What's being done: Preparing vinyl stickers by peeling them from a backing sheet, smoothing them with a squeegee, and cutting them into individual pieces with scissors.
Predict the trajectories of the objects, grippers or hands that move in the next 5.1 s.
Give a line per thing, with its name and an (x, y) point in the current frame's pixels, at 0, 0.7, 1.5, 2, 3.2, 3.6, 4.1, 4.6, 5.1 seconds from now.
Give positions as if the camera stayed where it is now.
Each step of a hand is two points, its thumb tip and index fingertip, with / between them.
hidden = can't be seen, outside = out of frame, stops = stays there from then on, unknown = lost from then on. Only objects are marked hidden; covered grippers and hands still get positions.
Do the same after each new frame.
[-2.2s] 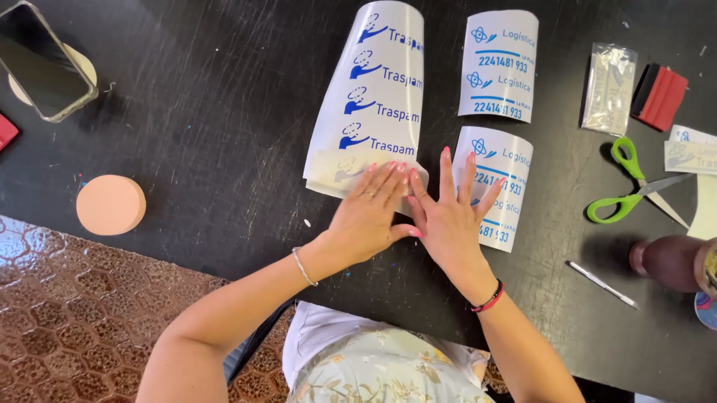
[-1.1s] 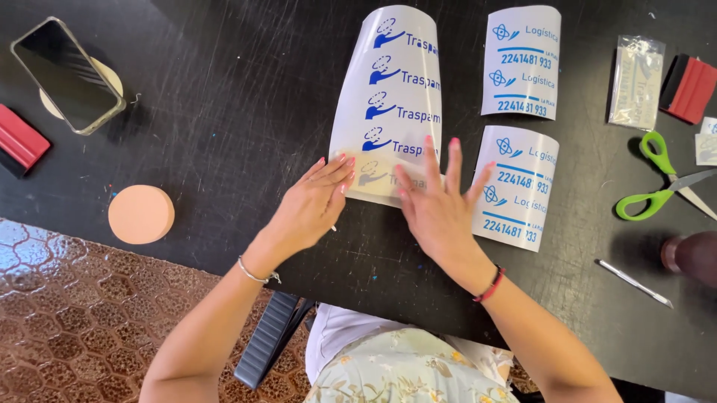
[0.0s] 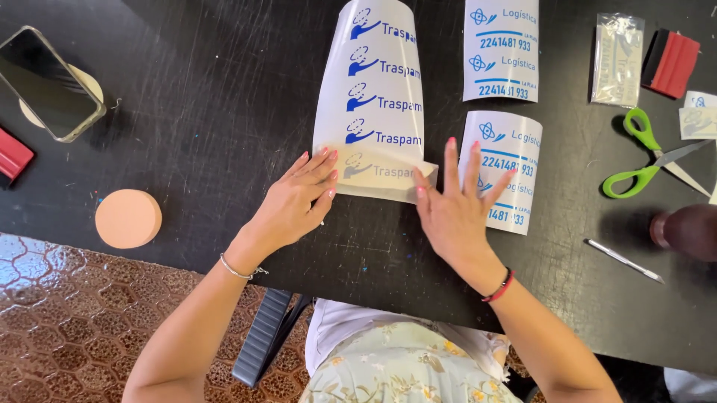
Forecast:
translucent transfer tape strip: (379, 176) (372, 172) (369, 173) (382, 174) (371, 166) (372, 161) (368, 165) (370, 162) (373, 169)
red squeegee with black edge: (670, 63) (670, 63) (670, 63) (670, 63) (355, 185) (356, 185) (380, 188) (381, 181) (356, 171)
right hand: (421, 189)/(415, 174) (370, 181)/(362, 162) (359, 209)/(354, 173) (481, 155)/(479, 154) (368, 187)/(364, 174) (370, 184)/(364, 172) (392, 184)/(387, 175) (391, 184)/(389, 170) (366, 167)/(363, 161)

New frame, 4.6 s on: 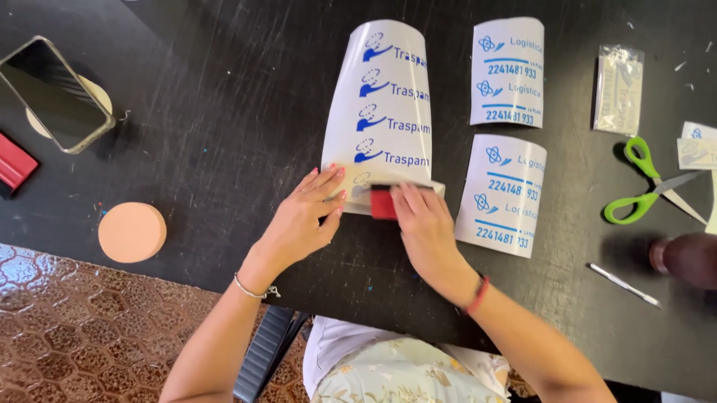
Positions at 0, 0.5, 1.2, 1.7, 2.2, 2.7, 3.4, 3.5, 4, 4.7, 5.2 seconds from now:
translucent transfer tape strip: (379, 182) (381, 189) (383, 198) (371, 186) (380, 189) (389, 191) (388, 189) (388, 189) (391, 193) (386, 192) (384, 192)
red squeegee with black edge: (389, 201) (364, 190) (294, 147) (256, 124) stops
left hand: (341, 208)/(350, 195) (339, 209)/(347, 201) (337, 191)/(327, 171) (348, 176)/(324, 160) (332, 172)/(324, 175) (347, 180)/(341, 182) (353, 187)/(342, 184) (354, 186)/(345, 185) (361, 198)/(350, 196) (348, 181)/(338, 182) (355, 182)/(344, 183)
right hand: (399, 204)/(397, 191) (374, 186)/(371, 181) (318, 148)/(297, 133) (393, 199)/(385, 192) (399, 220)/(385, 204) (400, 213)/(385, 201) (401, 216)/(383, 199) (405, 219)/(384, 200) (409, 218)/(396, 201) (405, 213)/(396, 194) (400, 211)/(391, 194)

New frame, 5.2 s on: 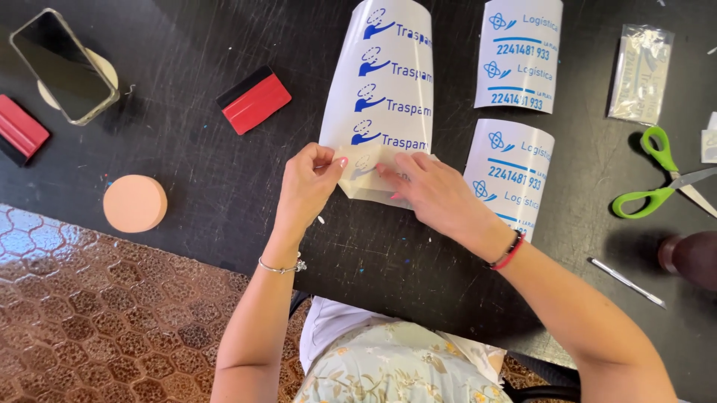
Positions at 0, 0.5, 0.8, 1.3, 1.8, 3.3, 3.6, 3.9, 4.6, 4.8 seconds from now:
translucent transfer tape strip: (379, 172) (380, 175) (381, 175) (382, 174) (389, 178) (391, 177) (389, 177) (383, 182) (538, 207) (534, 216)
left hand: (348, 161)/(338, 162) (351, 160)/(339, 166) (347, 159)/(338, 166) (352, 166)/(333, 154) (373, 177)/(376, 164) (371, 174)/(373, 159) (365, 173)/(370, 158) (351, 180)/(360, 165) (487, 195)/(475, 183) (499, 204)/(476, 188)
right hand: (395, 193)/(387, 174) (416, 202)/(408, 188) (410, 197)/(402, 183) (419, 196)/(405, 182) (435, 198)/(419, 189) (446, 202)/(436, 195) (443, 209)/(436, 197) (444, 207)/(484, 161) (617, 217)/(614, 212) (619, 218)/(604, 224)

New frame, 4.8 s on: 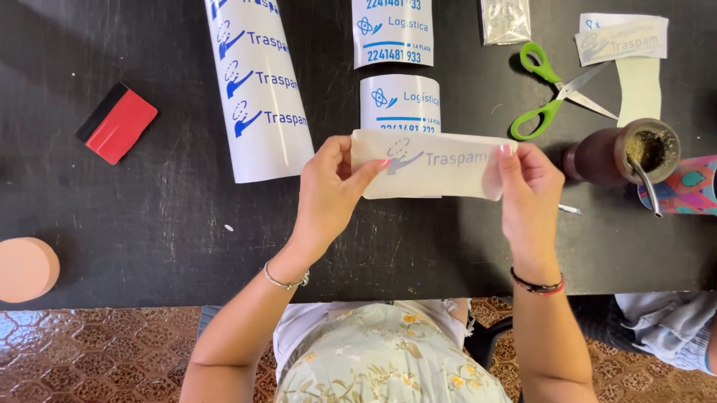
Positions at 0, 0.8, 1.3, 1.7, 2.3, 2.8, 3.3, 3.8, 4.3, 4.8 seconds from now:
translucent transfer tape strip: (428, 165) (410, 171) (402, 179) (402, 179) (392, 180) stops
left hand: (384, 163)/(364, 153) (364, 166)/(354, 174) (363, 175)/(340, 190) (359, 174)/(337, 190) (350, 172)/(326, 184) stops
right hand: (507, 143)/(497, 153) (452, 154)/(458, 166) (448, 179)/(457, 182) (440, 183)/(455, 185) (436, 188)/(453, 189) (432, 188)/(450, 189) (435, 190)/(451, 189) stops

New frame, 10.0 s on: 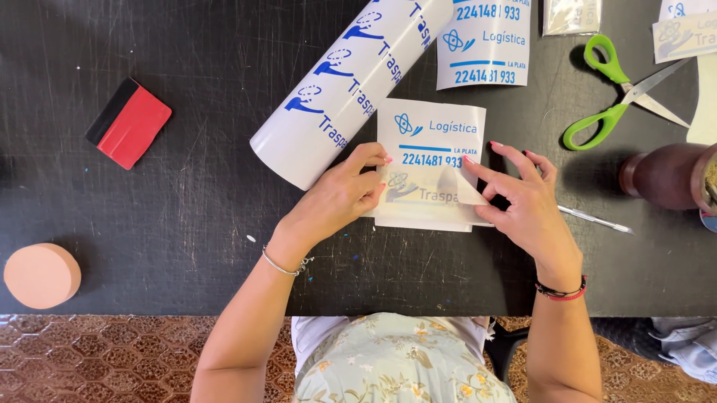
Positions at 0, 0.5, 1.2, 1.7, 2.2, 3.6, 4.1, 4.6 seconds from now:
left hand: (383, 187)/(361, 197) (384, 188)/(361, 197) (383, 187)/(361, 196) (383, 187)/(362, 196) (383, 187)/(362, 197) (384, 192)/(386, 182) (413, 254)/(397, 194) (407, 268)/(409, 207)
right hand: (477, 203)/(488, 204) (477, 203)/(488, 204) (475, 201)/(489, 203) (476, 202)/(488, 203) (476, 201)/(489, 203) (478, 200)/(502, 190) (478, 199)/(490, 188) (461, 240)/(445, 222)

